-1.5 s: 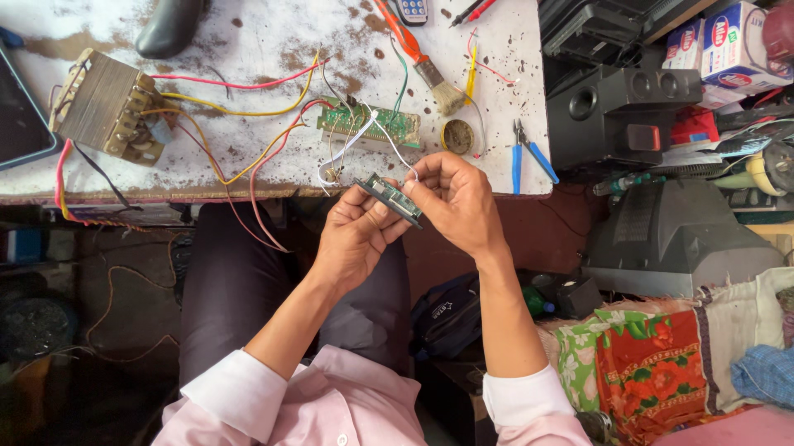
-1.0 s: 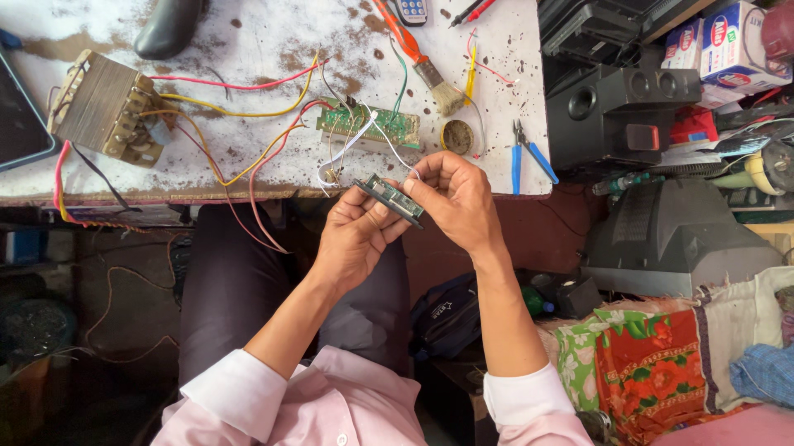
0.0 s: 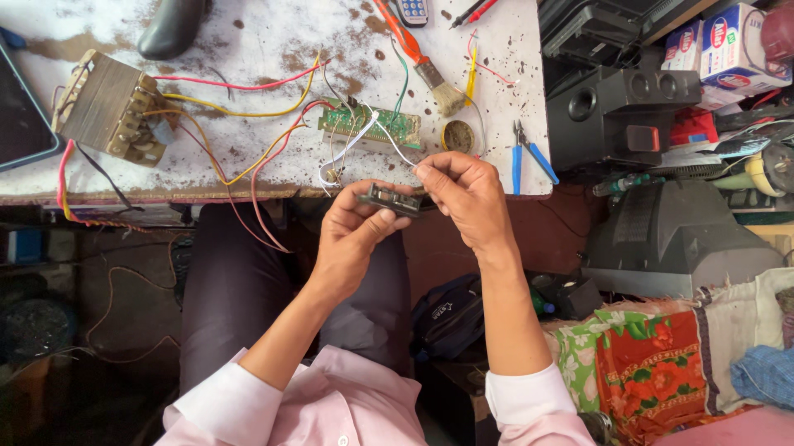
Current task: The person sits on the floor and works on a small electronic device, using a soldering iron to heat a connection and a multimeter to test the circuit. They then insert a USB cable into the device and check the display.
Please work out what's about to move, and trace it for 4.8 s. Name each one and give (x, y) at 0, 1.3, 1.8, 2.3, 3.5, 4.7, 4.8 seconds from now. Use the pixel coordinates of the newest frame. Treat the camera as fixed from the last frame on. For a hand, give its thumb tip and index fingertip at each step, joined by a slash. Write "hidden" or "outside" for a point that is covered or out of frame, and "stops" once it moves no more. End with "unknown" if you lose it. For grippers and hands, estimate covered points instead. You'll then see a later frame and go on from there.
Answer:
black audio module with red display: (392, 201) (382, 173) stops
left hand: (390, 211)/(387, 189) (389, 188)/(345, 138) (389, 186)/(345, 138) (388, 186)/(345, 140) (393, 184)/(348, 144) stops
right hand: (424, 170)/(419, 172) (413, 185)/(406, 185) (415, 184)/(408, 180) (417, 183)/(411, 178) (421, 180)/(412, 177) (417, 185)/(414, 184) (418, 186)/(415, 184)

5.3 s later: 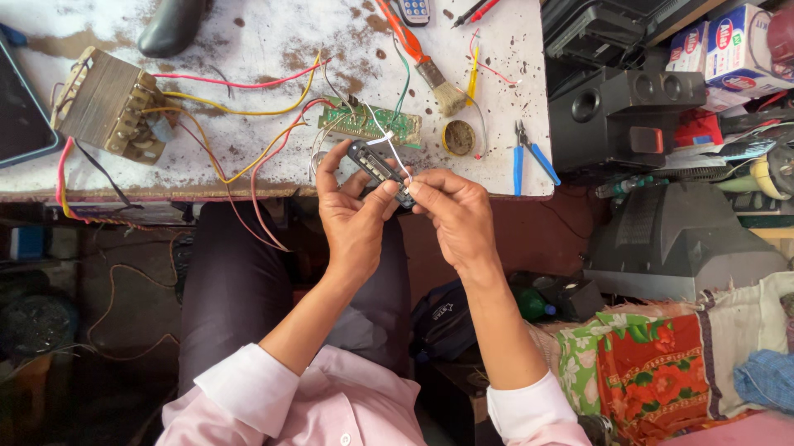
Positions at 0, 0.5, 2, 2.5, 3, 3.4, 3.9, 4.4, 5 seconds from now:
black audio module with red display: (380, 172) (378, 172) (398, 202) (402, 201) stops
left hand: (393, 185)/(348, 142) (391, 187)/(347, 144) (367, 206)/(389, 190) (375, 196)/(387, 179) (375, 193)/(389, 185) (390, 207)/(389, 175) (391, 203)/(392, 180) stops
right hand: (418, 188)/(414, 185) (414, 189)/(413, 187) (426, 198)/(423, 187) (440, 196)/(433, 186) (441, 200)/(435, 187) (433, 201)/(431, 188) (433, 204)/(427, 191) stops

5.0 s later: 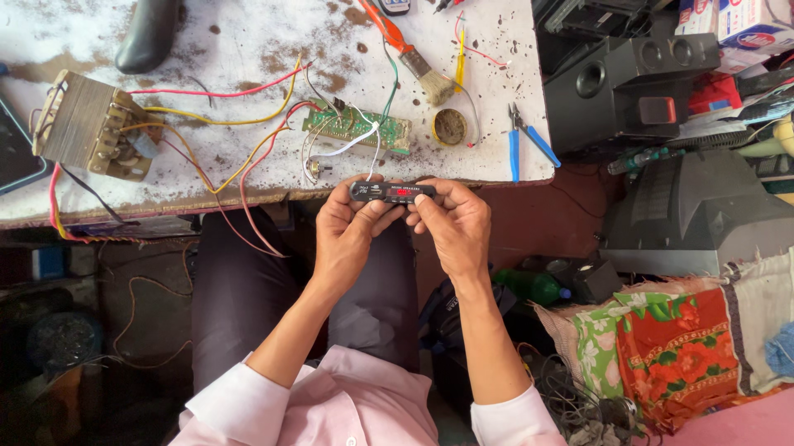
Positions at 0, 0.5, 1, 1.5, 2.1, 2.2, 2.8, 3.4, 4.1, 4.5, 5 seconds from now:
black audio module with red display: (392, 192) (389, 193) (370, 196) (370, 193) (198, 339) (168, 351) hidden hidden hidden hidden hidden
thin white connector cable: (377, 149) (377, 148) (383, 142) (388, 132) hidden hidden hidden hidden (335, 158) stops
left hand: (381, 198)/(380, 174) (378, 199)/(377, 173) (375, 201)/(375, 165) (377, 191)/(379, 171) (172, 340)/(179, 328) (133, 350)/(142, 340) unknown
right hand: (422, 196)/(416, 187) (438, 182)/(434, 171) (377, 182)/(382, 172) (384, 162)/(388, 162) (444, 165)/(448, 170) (448, 160)/(454, 166) (364, 253)/(376, 262) (366, 243)/(380, 257) (330, 262)/(345, 266) (280, 304)/(290, 301) (301, 309)/(291, 302)

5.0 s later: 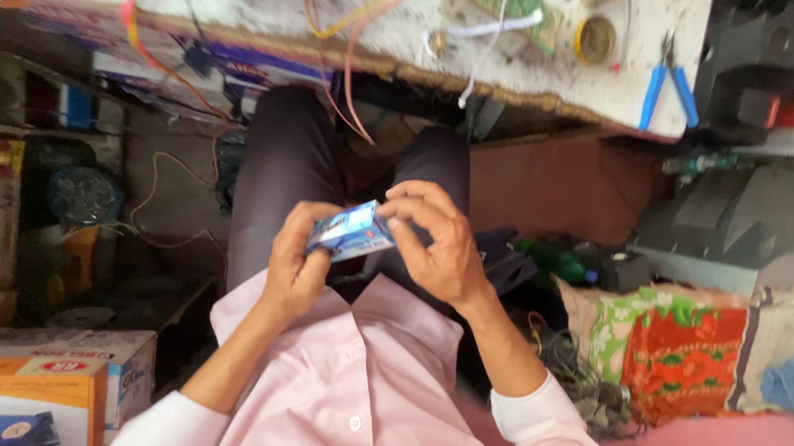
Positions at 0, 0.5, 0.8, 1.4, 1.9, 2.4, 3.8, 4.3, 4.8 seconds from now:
small blue and white box: (351, 232) (372, 213) (374, 209) (364, 219) (357, 214) (359, 207) (352, 234) outside hidden
black audio module with green board: hidden hidden hidden hidden hidden hidden (379, 236) (553, 177) (575, 168)
short white jumper wire: hidden hidden hidden hidden hidden hidden hidden (559, 188) (580, 193)
left hand: (315, 253)/(333, 219) (352, 243)/(345, 192) (376, 245)/(356, 181) (361, 239)/(366, 203) (352, 236)/(359, 202) (348, 238)/(360, 191) (350, 257)/(361, 196) outside outside
right hand: (394, 219)/(387, 209) (413, 217)/(412, 183) (409, 214)/(394, 192) (375, 231)/(377, 204) (382, 199)/(383, 172) (381, 200)/(374, 190) (385, 242)/(382, 227) (575, 199)/(573, 192) (600, 203)/(600, 199)

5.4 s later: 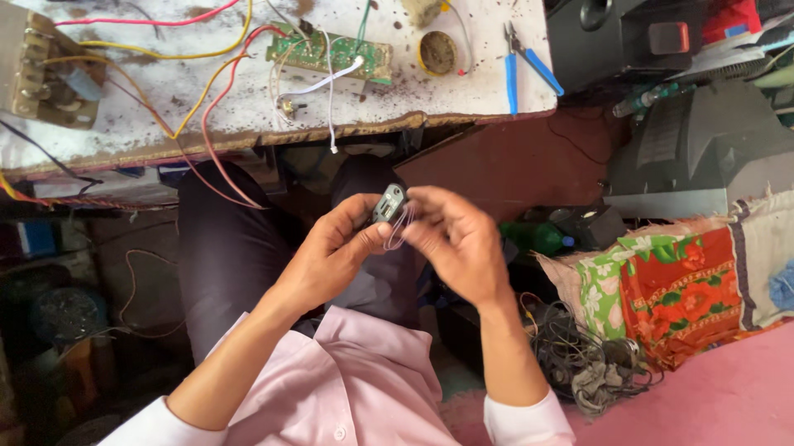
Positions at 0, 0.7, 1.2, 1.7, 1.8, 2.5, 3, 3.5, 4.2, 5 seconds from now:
thin white connector cable: (331, 99) (331, 99) (331, 99) (331, 99) (331, 99) (331, 99) (331, 99) (353, 79) (373, 75) (373, 72)
black audio module with green board: (388, 206) (343, 216) (356, 218) (355, 223) (356, 226) (370, 226) (358, 219) (352, 190) (361, 175) (362, 172)
short white jumper wire: (399, 230) (375, 235) (368, 210) (367, 214) (383, 192) (500, 23) (480, 20) stops
left hand: (385, 227)/(397, 211) (358, 233)/(361, 198) (364, 231)/(364, 207) (364, 238)/(365, 215) (364, 237)/(364, 215) (358, 219)/(367, 197) (352, 216)/(356, 192) (370, 201)/(347, 171) (389, 179)/(350, 147) (389, 178)/(353, 147)
right hand: (408, 225)/(410, 192) (396, 212)/(389, 205) (369, 215)/(372, 211) (370, 220)/(374, 221) (378, 218)/(384, 221) (504, 32)/(509, 26) (382, 138)/(387, 129) (362, 128)/(364, 132) (389, 119)/(390, 117) (389, 116)/(389, 117)

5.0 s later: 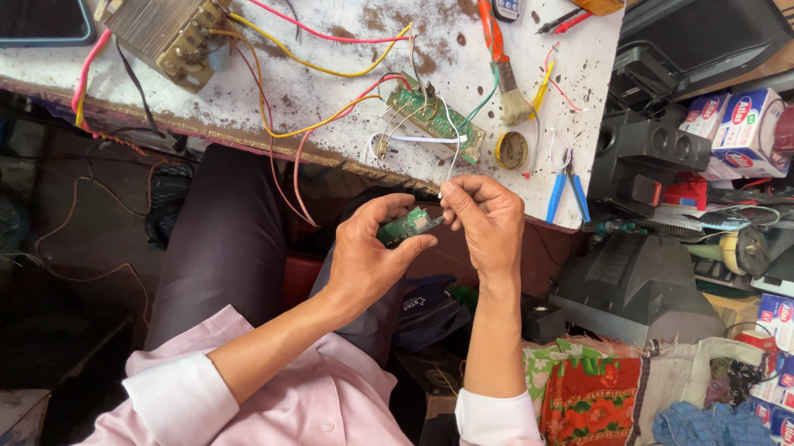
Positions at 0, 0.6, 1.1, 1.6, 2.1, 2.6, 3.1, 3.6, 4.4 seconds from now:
thin white connector cable: (457, 151) (448, 155) (450, 157) (452, 156) (454, 152) (478, 136) (455, 149) (453, 147) (461, 147)
black audio module with green board: (408, 225) (412, 224) (412, 229) (414, 232) (410, 220) (410, 220) (412, 217) (416, 208) (411, 191)
left hand: (432, 242)/(408, 201) (404, 216)/(411, 195) (401, 212)/(417, 197) (402, 214)/(421, 199) (398, 208)/(409, 191) (398, 207)/(411, 189) (399, 207)/(410, 187) (410, 207)/(418, 183) (414, 202)/(419, 179)
right hand: (449, 187)/(446, 187) (438, 193)/(432, 192) (444, 194)/(438, 193) (445, 190)/(439, 189) (445, 187)/(440, 186) (474, 167)/(465, 167) (444, 187)/(437, 178) (427, 186)/(431, 178) (431, 182)/(438, 187)

